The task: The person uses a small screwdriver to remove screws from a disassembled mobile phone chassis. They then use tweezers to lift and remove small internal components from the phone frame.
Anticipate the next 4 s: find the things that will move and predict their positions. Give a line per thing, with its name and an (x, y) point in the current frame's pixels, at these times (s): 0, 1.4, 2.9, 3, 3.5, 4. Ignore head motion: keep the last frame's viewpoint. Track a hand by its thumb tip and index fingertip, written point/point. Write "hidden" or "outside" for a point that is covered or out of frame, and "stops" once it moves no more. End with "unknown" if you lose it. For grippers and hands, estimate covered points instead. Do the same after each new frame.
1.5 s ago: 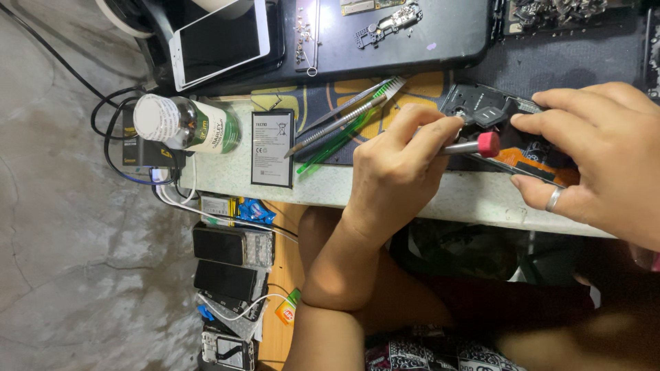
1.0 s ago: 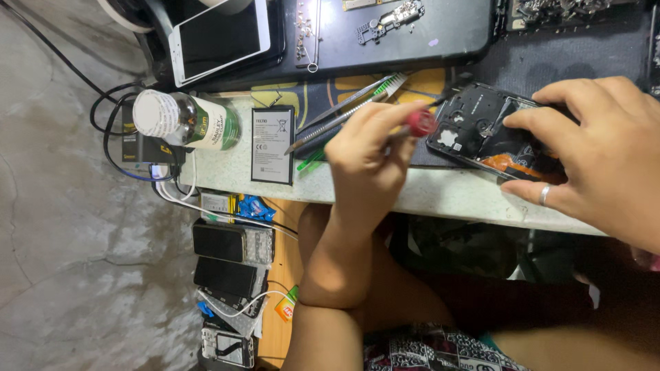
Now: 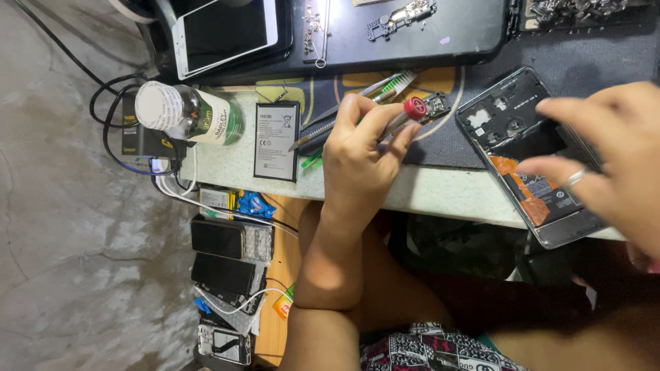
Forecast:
red-capped precision screwdriver: (400, 121) (461, 180) (408, 125) (408, 125) (423, 112) (448, 109)
black disassembled phone chassis: (531, 158) (512, 176) (525, 159) (525, 158) (526, 160) (532, 161)
left hand: (415, 125)/(406, 105) (466, 187)/(455, 164) (424, 128)/(387, 100) (422, 128)/(389, 100) (435, 113)/(418, 73) (444, 114)/(444, 74)
right hand: (535, 174)/(554, 115) (519, 218)/(484, 142) (493, 203)/(471, 140) stops

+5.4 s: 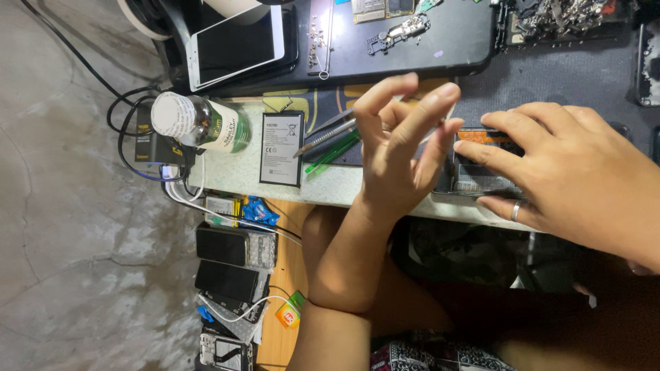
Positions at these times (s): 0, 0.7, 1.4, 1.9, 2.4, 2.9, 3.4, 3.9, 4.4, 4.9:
red-capped precision screwdriver: (437, 122) (435, 124) (421, 116) (399, 111) (372, 122) (422, 120) (434, 118) hidden hidden hidden
black disassembled phone chassis: (521, 162) (520, 162) (514, 163) (503, 163) (507, 165) (508, 162) (517, 161) stops
left hand: (446, 117)/(442, 89) (444, 123)/(440, 93) (433, 118)/(411, 86) (424, 117)/(373, 87) (401, 127)/(334, 109) (441, 125)/(404, 98) (448, 120)/(422, 89) (453, 121)/(445, 91) (452, 117)/(455, 88) (461, 120)/(455, 98)
right hand: (487, 201)/(465, 142) (488, 201)/(471, 140) (485, 171)/(477, 132) (463, 141)/(456, 118) (439, 125)/(439, 114) (472, 140)/(475, 119) (473, 142)/(472, 124) (476, 145)/(473, 124) stops

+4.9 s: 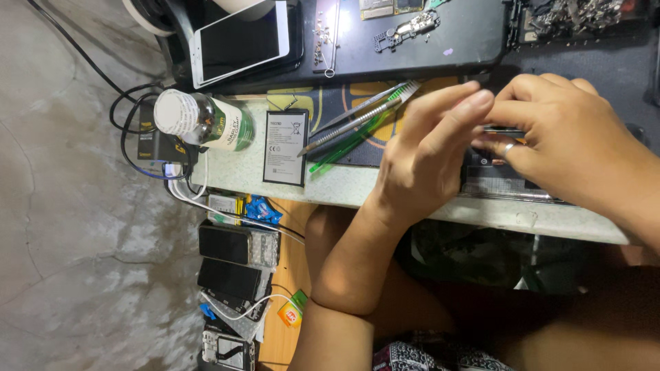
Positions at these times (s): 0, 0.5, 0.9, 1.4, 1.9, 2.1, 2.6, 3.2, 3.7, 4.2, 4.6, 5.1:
red-capped precision screwdriver: hidden hidden (455, 122) (454, 122) (459, 128) (458, 129) (443, 122) (441, 120) (438, 122) (437, 121) (423, 123) (376, 128)
left hand: (474, 124)/(470, 102) (465, 118)/(459, 91) (461, 120)/(451, 91) (458, 123)/(448, 94) (462, 133)/(456, 104) (464, 129)/(453, 99) (461, 123)/(426, 93) (460, 121)/(425, 93) (457, 121)/(426, 92) (457, 119)/(426, 90) (443, 121)/(405, 99) (406, 126)/(327, 115)
right hand: (489, 148)/(482, 127) (484, 148)/(473, 129) (483, 146)/(472, 128) (483, 149)/(472, 131) (480, 147)/(473, 126) (480, 148)/(473, 126) (480, 148)/(466, 130) (478, 147)/(467, 131) (471, 143)/(467, 132) (480, 130)/(478, 126) (469, 127)/(472, 122) (441, 116)/(443, 110)

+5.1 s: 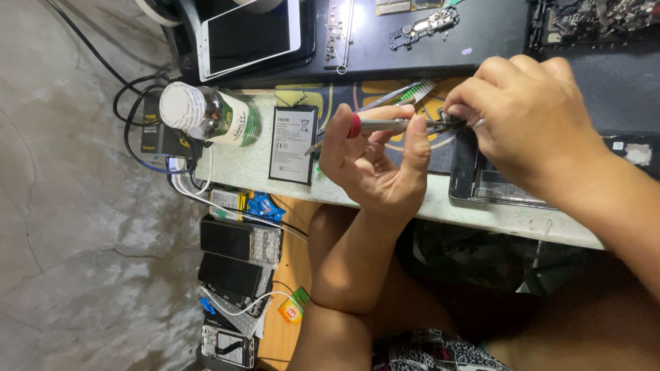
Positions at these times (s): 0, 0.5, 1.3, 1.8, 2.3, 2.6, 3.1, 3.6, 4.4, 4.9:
red-capped precision screwdriver: (392, 125) (400, 121) (464, 129) (478, 130) (471, 128) (475, 127) (478, 129) (475, 130) (478, 128) (447, 124)
black disassembled phone chassis: (541, 172) (532, 167) (538, 159) stops
left hand: (423, 124)/(342, 109) (429, 128)/(357, 99) (482, 130)/(459, 99) (478, 129)/(485, 95) (479, 134)/(463, 107) (474, 127)/(478, 96) (477, 133)/(482, 101) (476, 133)/(481, 101) (479, 130)/(481, 100) (469, 130)/(428, 93)
right hand: (457, 115)/(460, 109) (502, 215)/(490, 136) (512, 197)/(505, 128) (514, 196)/(504, 129) (513, 198)/(505, 126) (511, 200)/(503, 127) (510, 202)/(504, 127) (510, 202)/(505, 126) (511, 207)/(508, 129) (506, 188)/(505, 128)

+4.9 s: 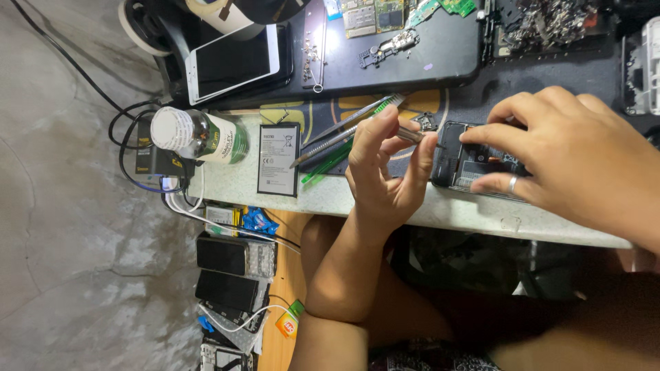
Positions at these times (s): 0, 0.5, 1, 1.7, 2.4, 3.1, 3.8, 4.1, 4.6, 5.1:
red-capped precision screwdriver: (409, 135) (417, 132) (418, 135) (428, 138) (406, 133) (447, 144) hidden hidden hidden hidden
left hand: (433, 139)/(387, 108) (437, 136)/(402, 109) (439, 137)/(401, 110) (446, 138)/(415, 113) (438, 140)/(387, 110) (455, 147)/(439, 124) (476, 153)/(466, 124) (465, 156)/(445, 122) (462, 151)/(452, 126) (463, 154)/(453, 129)

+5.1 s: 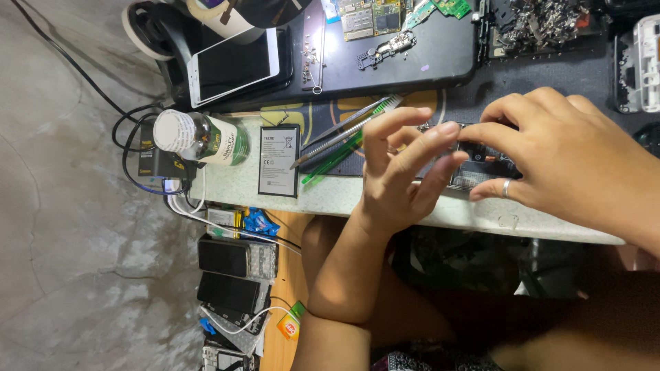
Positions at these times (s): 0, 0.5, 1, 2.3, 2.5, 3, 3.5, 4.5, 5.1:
red-capped precision screwdriver: hidden (444, 147) (436, 138) (358, 148) (360, 148) (404, 144) (419, 142) hidden (427, 145)
black disassembled phone chassis: (505, 165) (505, 164) (505, 164) (498, 168) (498, 168) (494, 158) (499, 158) stops
left hand: (457, 152)/(446, 127) (455, 150)/(437, 124) (446, 145)/(421, 114) (389, 148)/(315, 142) (391, 149)/(320, 141) (423, 140)/(388, 122) (431, 137)/(407, 118) (445, 151)/(439, 129) (432, 146)/(420, 122)
right hand: (480, 198)/(471, 134) (480, 190)/(469, 133) (479, 190)/(468, 132) (428, 124)/(424, 111) (454, 160)/(458, 128) (464, 192)/(461, 129) (468, 190)/(463, 128) stops

